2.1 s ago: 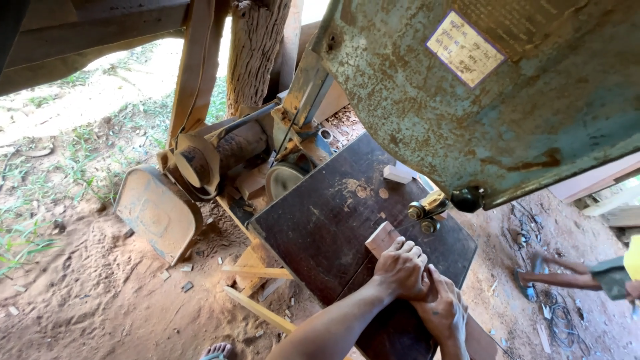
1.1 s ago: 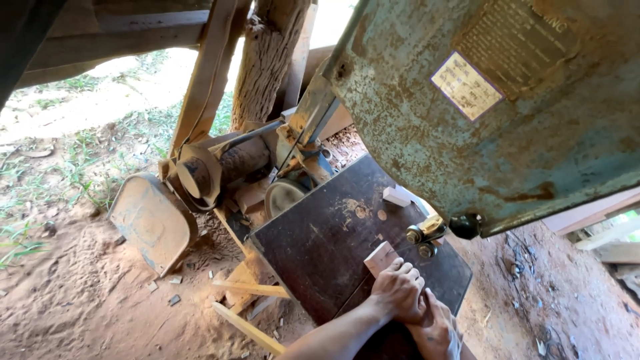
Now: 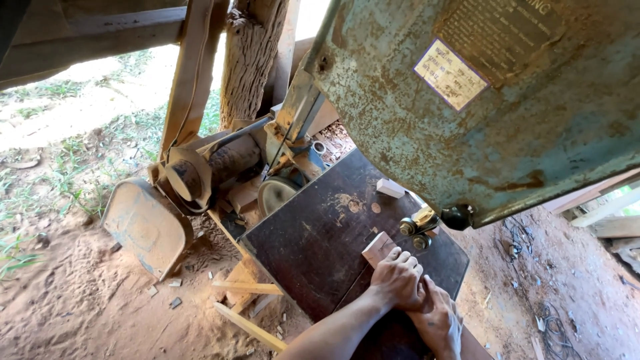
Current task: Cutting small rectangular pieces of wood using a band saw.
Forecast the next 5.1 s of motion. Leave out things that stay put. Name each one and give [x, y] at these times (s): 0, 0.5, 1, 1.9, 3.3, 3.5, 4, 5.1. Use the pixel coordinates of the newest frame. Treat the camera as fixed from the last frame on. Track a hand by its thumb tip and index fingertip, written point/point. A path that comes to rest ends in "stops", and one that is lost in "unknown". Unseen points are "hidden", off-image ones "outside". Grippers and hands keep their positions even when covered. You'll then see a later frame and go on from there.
reddish-brown wooden plank: [422, 298] [423, 301] [429, 301] [429, 303] [433, 314] [432, 317] [435, 326] outside
left hand: [423, 280]/[415, 272] [424, 279]/[416, 272] [425, 281]/[418, 273] [427, 279]/[420, 272] [429, 284]/[423, 275] [428, 288]/[421, 279] [430, 294]/[425, 286] outside/[378, 356]
right hand: [401, 310]/[428, 280] [402, 309]/[429, 279] [405, 312]/[428, 280] [407, 311]/[431, 282] [407, 312]/[431, 282] [403, 311]/[429, 284] [405, 315]/[433, 287] [393, 257]/[393, 243]

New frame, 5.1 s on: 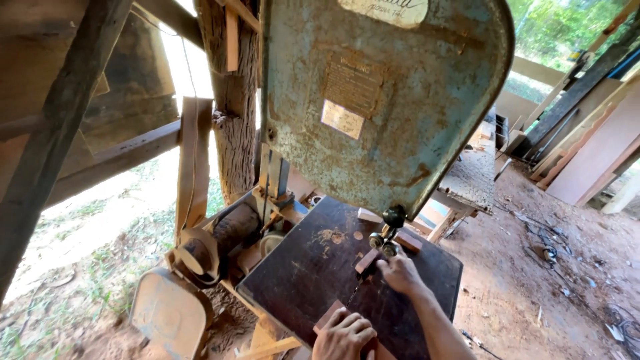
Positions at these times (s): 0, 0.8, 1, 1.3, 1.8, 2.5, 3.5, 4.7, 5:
reddish-brown wooden plank: [366, 347] outside [408, 357] outside outside [421, 359] [410, 333] [410, 325] [409, 326]
left hand: [373, 346]/[373, 338] [369, 337]/[368, 323] [382, 336]/[376, 319] outside outside [416, 346]/[404, 325] [405, 319]/[397, 300] [405, 311]/[397, 298] [403, 311]/[396, 299]
right hand: [382, 264]/[379, 252] outside outside outside/[430, 355] outside/[383, 353] outside/[421, 331] [408, 336]/[411, 309] [408, 328]/[411, 304] [408, 329]/[411, 304]

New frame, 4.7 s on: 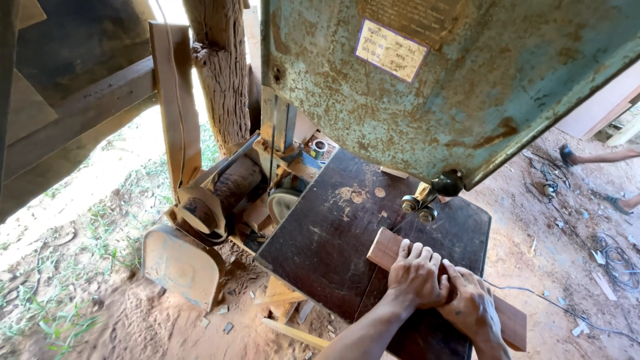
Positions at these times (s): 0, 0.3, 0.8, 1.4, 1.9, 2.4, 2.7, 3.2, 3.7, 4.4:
left hand: [444, 276]/[433, 260] [443, 275]/[432, 262] [443, 273]/[431, 258] [442, 271]/[431, 257] [441, 268]/[429, 255] [440, 267]/[429, 254] [439, 267]/[428, 255] [439, 265]/[428, 252] stops

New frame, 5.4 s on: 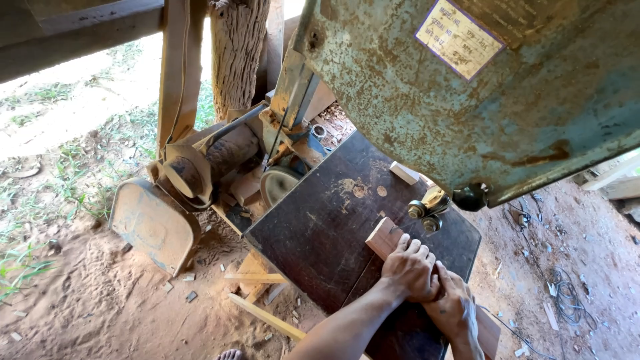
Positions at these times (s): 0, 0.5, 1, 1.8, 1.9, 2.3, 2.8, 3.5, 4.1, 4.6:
reddish-brown wooden plank: [434, 289] [434, 285] [434, 285] [435, 279] [434, 280] [434, 280] [435, 278] stops

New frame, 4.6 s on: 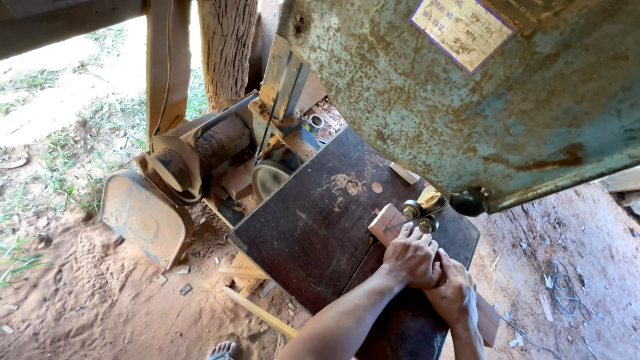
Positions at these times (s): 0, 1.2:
reddish-brown wooden plank: [434, 273] [410, 351]
left hand: [438, 259]/[429, 246] outside/[427, 345]
right hand: [423, 280]/[442, 252] outside/[425, 335]

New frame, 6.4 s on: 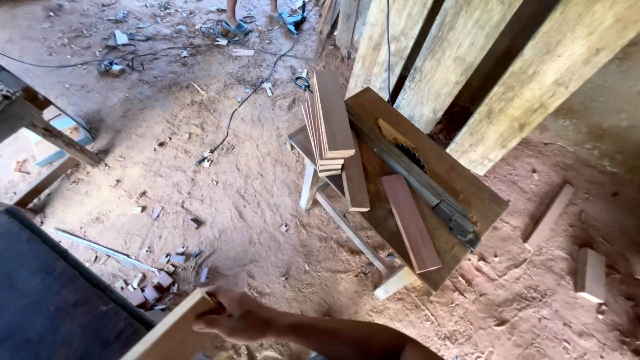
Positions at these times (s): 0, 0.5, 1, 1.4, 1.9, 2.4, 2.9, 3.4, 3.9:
brown wooden plank with a greyish end: [160, 342] [132, 356] outside [194, 359] [196, 316] [189, 303] [184, 302] [181, 294] [182, 292]
right hand: [202, 325]/[197, 309] [201, 302]/[208, 287] outside/[175, 310] [235, 340]/[204, 304] [231, 306]/[203, 274] [214, 292]/[187, 270] [201, 295]/[177, 277] [206, 287]/[181, 264] [212, 284]/[179, 262]

